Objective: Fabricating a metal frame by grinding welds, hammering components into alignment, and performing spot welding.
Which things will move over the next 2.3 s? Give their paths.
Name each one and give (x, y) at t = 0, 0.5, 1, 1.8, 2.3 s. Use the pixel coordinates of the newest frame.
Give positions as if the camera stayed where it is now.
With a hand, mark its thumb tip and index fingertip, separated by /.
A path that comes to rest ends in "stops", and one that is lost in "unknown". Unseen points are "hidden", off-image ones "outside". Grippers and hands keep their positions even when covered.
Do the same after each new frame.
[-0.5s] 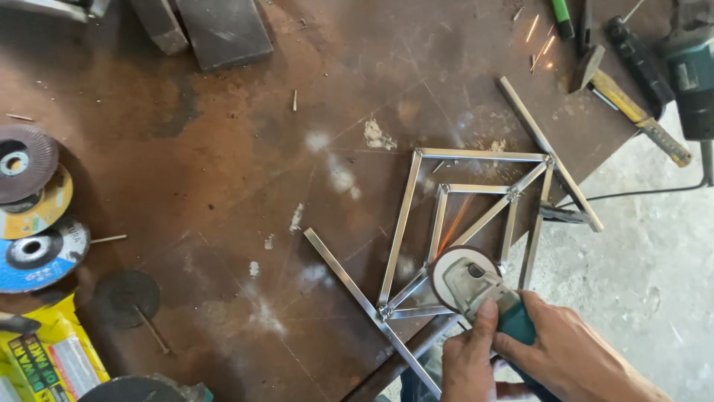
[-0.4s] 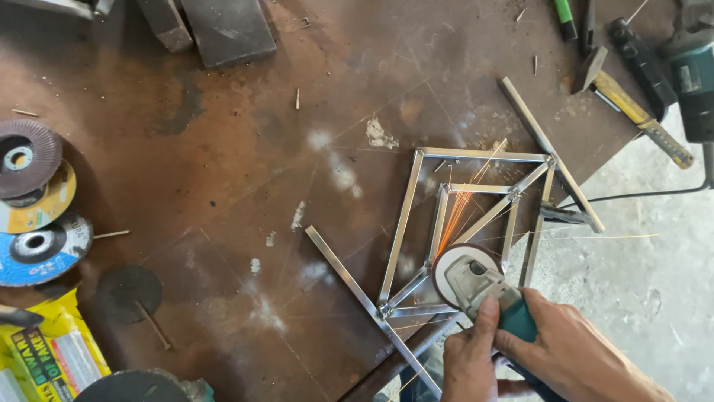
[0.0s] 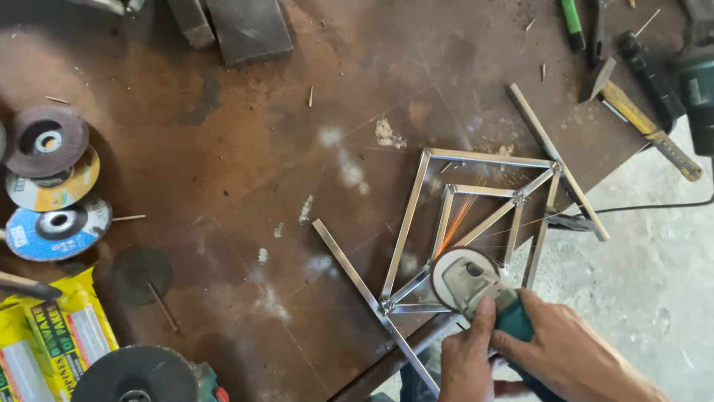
teal angle grinder with white-backed disc: (499, 308) (508, 306) (508, 300) (507, 215) (499, 173)
left hand: (484, 302)/(513, 325) (476, 291)/(515, 308) (472, 286)/(516, 301) (487, 239)/(521, 207) (482, 203)/(504, 167)
right hand: (493, 333)/(518, 333) (499, 310)/(518, 331) (496, 303)/(517, 321) (519, 248)/(520, 212) (523, 198)/(530, 162)

